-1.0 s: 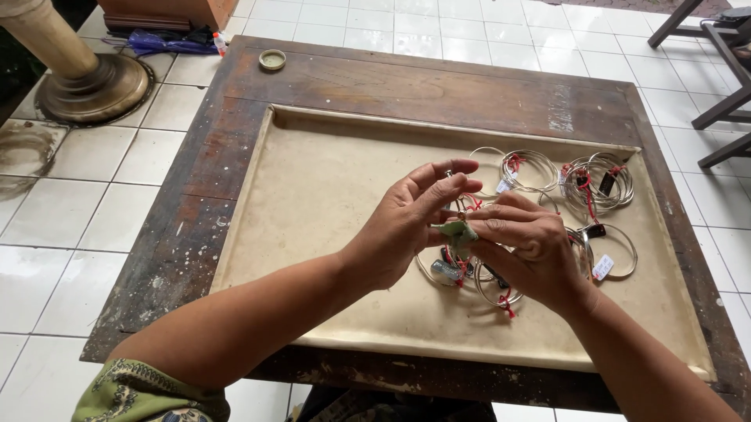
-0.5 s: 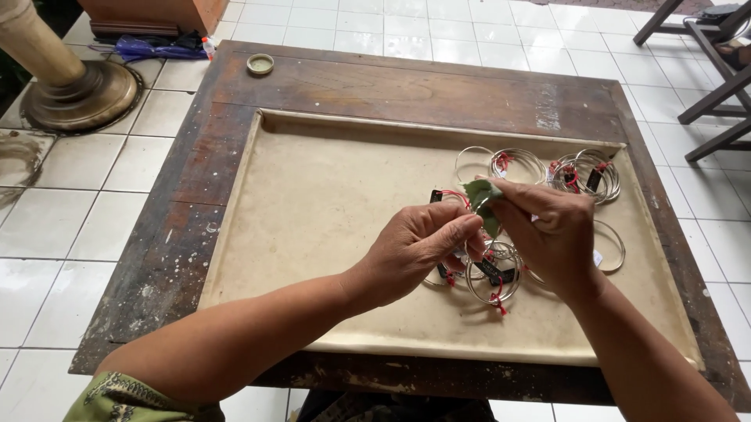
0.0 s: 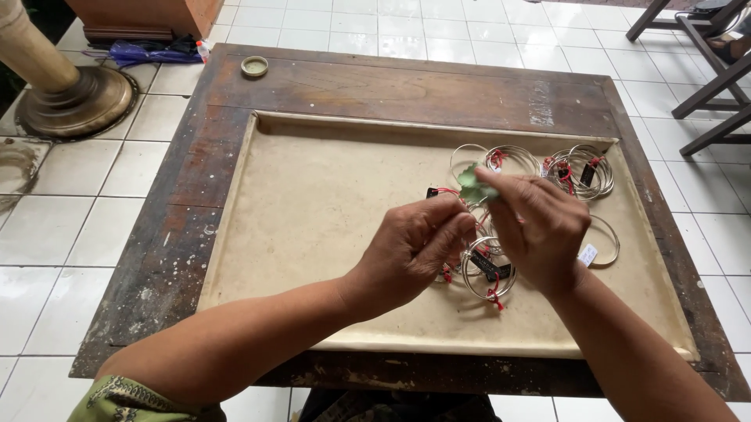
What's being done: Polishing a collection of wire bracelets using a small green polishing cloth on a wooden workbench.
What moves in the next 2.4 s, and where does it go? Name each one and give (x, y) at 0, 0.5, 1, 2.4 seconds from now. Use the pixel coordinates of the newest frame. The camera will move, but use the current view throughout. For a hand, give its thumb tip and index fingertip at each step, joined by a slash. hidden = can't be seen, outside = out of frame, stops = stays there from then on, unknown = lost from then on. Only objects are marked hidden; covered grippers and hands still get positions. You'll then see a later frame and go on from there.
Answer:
small green polishing cloth: (474, 185) (469, 182) (436, 221) (439, 238)
silver wire bracelet: (473, 209) (470, 202) (445, 207) (437, 200)
left hand: (470, 217)/(475, 237) (462, 206)/(468, 234) (438, 172)/(450, 154) (441, 182)/(456, 151)
right hand: (487, 191)/(475, 174) (484, 191)/(470, 175) (445, 230)/(438, 221) (445, 236)/(442, 220)

